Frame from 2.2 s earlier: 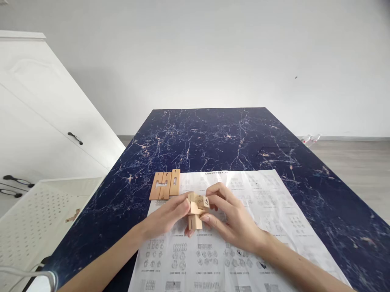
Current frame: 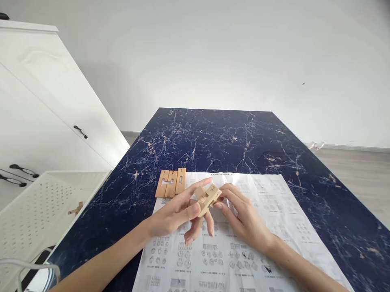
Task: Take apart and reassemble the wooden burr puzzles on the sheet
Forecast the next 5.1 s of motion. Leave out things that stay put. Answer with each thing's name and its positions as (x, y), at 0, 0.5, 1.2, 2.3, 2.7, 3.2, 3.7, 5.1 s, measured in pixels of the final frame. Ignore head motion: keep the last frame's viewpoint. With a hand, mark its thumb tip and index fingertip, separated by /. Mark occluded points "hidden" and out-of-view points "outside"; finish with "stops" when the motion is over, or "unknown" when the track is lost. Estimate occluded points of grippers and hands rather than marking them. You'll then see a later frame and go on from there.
pale notched wooden block: (208, 200) (202, 196) (193, 199) (188, 183) stops
pale notched wooden block: (202, 192) (215, 196) (204, 197) (195, 183) stops
pale notched wooden block: (215, 193) (216, 178) (209, 192) (201, 184) stops
left hand: (203, 207)/(214, 179) (203, 203)/(200, 176) (196, 204)/(197, 183) (196, 194)/(195, 183) (200, 215)/(200, 224) (201, 215)/(200, 224) (201, 215)/(200, 224) (178, 176)/(184, 165)
right hand: (218, 201)/(215, 206) (223, 186)/(223, 191) (215, 197)/(218, 200) (213, 206)/(203, 193) (215, 209)/(210, 216) stops

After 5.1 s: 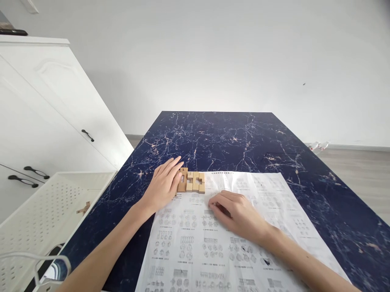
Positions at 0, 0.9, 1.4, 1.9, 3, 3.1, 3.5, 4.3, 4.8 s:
flat wooden piece with side notch (marked 2): hidden hidden (172, 233) (176, 229) (166, 222) (168, 220) (164, 214) stops
flat wooden piece with side notch (marked 1): hidden (186, 229) (181, 231) (186, 228) (179, 219) (178, 218) (178, 216) (201, 193) (212, 177)
flat wooden piece with closed slot (marked 3): (183, 181) (197, 241) (196, 242) (199, 244) (209, 221) (209, 221) (209, 220) (223, 186) (233, 169)
left hand: (180, 174)/(186, 164) (186, 233)/(195, 209) (175, 232)/(166, 219) (175, 226)/(169, 220) (168, 225)/(158, 220) (173, 227)/(162, 221) (179, 227)/(169, 229) (193, 196)/(191, 211) (209, 178)/(207, 189)
right hand: (214, 204)/(210, 211) (214, 203)/(211, 209) (200, 247)/(190, 231) (199, 247)/(193, 230) (204, 223)/(209, 214) (204, 223)/(208, 214) (205, 219)/(210, 219) (220, 192)/(210, 183) (232, 184)/(228, 169)

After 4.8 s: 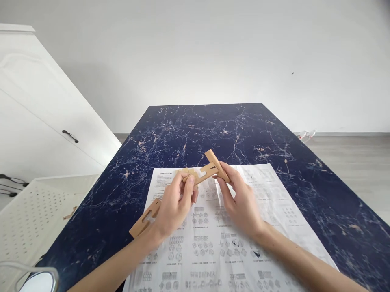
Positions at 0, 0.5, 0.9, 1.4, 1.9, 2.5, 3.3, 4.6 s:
flat wooden piece with side notch (marked 2): (145, 219) (145, 219) (145, 219) (145, 219) (145, 219) (164, 229) (182, 238) (215, 166)
flat wooden piece with side notch (marked 1): (200, 174) (199, 175) (200, 176) (206, 176) (206, 178) (172, 169) (186, 197) (214, 205)
flat wooden piece with closed slot (marked 3): (217, 165) (214, 167) (207, 173) (198, 180) (196, 182) (165, 177) (183, 202) (209, 202)
left hand: (196, 176)/(195, 187) (192, 177)/(192, 188) (195, 177)/(196, 189) (195, 180)/(197, 193) (192, 180)/(194, 195) (161, 173)/(163, 193) (174, 196)/(176, 225) (199, 199)/(203, 203)
right hand: (220, 180)/(216, 165) (220, 183)/(214, 163) (215, 190)/(209, 168) (207, 199)/(201, 178) (206, 202)/(199, 181) (206, 205)/(198, 181) (187, 248)/(179, 218) (229, 169)/(216, 167)

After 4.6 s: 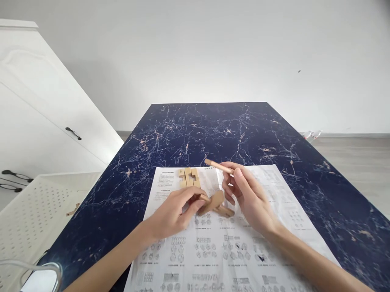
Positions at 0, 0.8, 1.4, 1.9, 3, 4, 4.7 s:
flat wooden piece with side notch (marked 2): (220, 167) (216, 197) (217, 206) (210, 210) (209, 224) (207, 213) (201, 211)
flat wooden piece with side notch (marked 1): (217, 206) (219, 209) (213, 209) (216, 212) (217, 228) (212, 228) (207, 226)
flat wooden piece with closed slot (marked 3): (212, 203) (209, 205) (206, 206) (213, 202) (215, 214) (211, 207) (207, 205)
left hand: (201, 200)/(205, 204) (203, 193)/(205, 201) (202, 195)/(208, 203) (204, 196)/(206, 205) (207, 205)/(208, 211) (206, 199)/(199, 207) (201, 195)/(195, 203)
right hand: (234, 169)/(219, 167) (223, 178)/(215, 182) (222, 183)/(215, 187) (214, 188)/(209, 192) (217, 206)/(219, 211) (215, 201)/(214, 207) (207, 201)/(206, 205)

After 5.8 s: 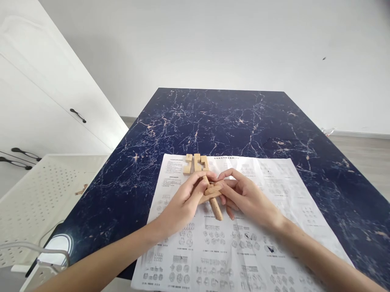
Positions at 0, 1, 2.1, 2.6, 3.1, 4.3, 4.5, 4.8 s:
flat wooden piece with side notch (marked 2): (210, 194) (221, 209) (272, 150) (279, 157) (289, 167) stops
flat wooden piece with side notch (marked 1): (213, 203) (230, 209) (263, 150) (272, 158) (284, 168) stops
flat wooden piece with closed slot (marked 3): (213, 190) (224, 198) (273, 143) hidden hidden (280, 163) stops
pale notched wooden block: (188, 164) (188, 164) (188, 164) (190, 166) hidden (195, 180) (195, 179) (194, 184)
pale notched wooden block: (197, 162) (197, 162) (197, 162) (197, 164) (198, 167) (202, 179) stops
pale notched wooden block: (205, 164) (205, 164) (205, 164) (205, 164) (205, 167) (220, 175) stops
left hand: (211, 179)/(220, 181) (213, 182)/(212, 190) (192, 167)/(196, 162) (205, 179)/(199, 158) (208, 181)/(206, 160) (212, 190)/(210, 168) (212, 189)/(210, 166) (211, 189)/(211, 164)
right hand: (216, 182)/(217, 185) (227, 186)/(223, 194) (268, 141)/(260, 150) unknown

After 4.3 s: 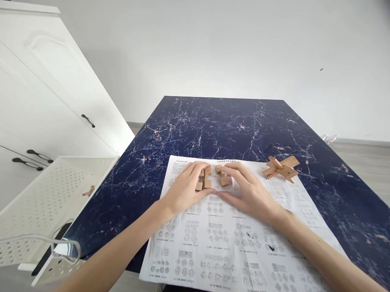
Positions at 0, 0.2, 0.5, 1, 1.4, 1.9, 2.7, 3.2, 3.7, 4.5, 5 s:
pale notched wooden block: (200, 181) (199, 179) (199, 183) (202, 183) (202, 183) (201, 176) (210, 172) (221, 177) (221, 178) (212, 179) (215, 183)
pale notched wooden block: (224, 176) (223, 176) (225, 178) (227, 177) (229, 174) (239, 173) (223, 191) (223, 193) (219, 196) (228, 175) (214, 183)
left hand: (215, 190)/(214, 169) (215, 189)/(214, 167) (215, 189)/(214, 165) (218, 195)/(217, 164) (219, 202)/(212, 164) (213, 195)/(208, 166) (218, 184)/(214, 170) (222, 195)/(218, 177) (220, 190)/(223, 208) (220, 191)/(222, 171) (222, 198)/(222, 172)
right hand: (218, 191)/(216, 167) (220, 188)/(216, 164) (220, 188)/(218, 168) (223, 185)/(224, 166) (224, 184)/(227, 162) (227, 181)/(233, 169) (226, 196)/(222, 185) (225, 201)/(224, 191) (223, 200)/(218, 187) (234, 172)/(225, 163) (224, 183)/(221, 177)

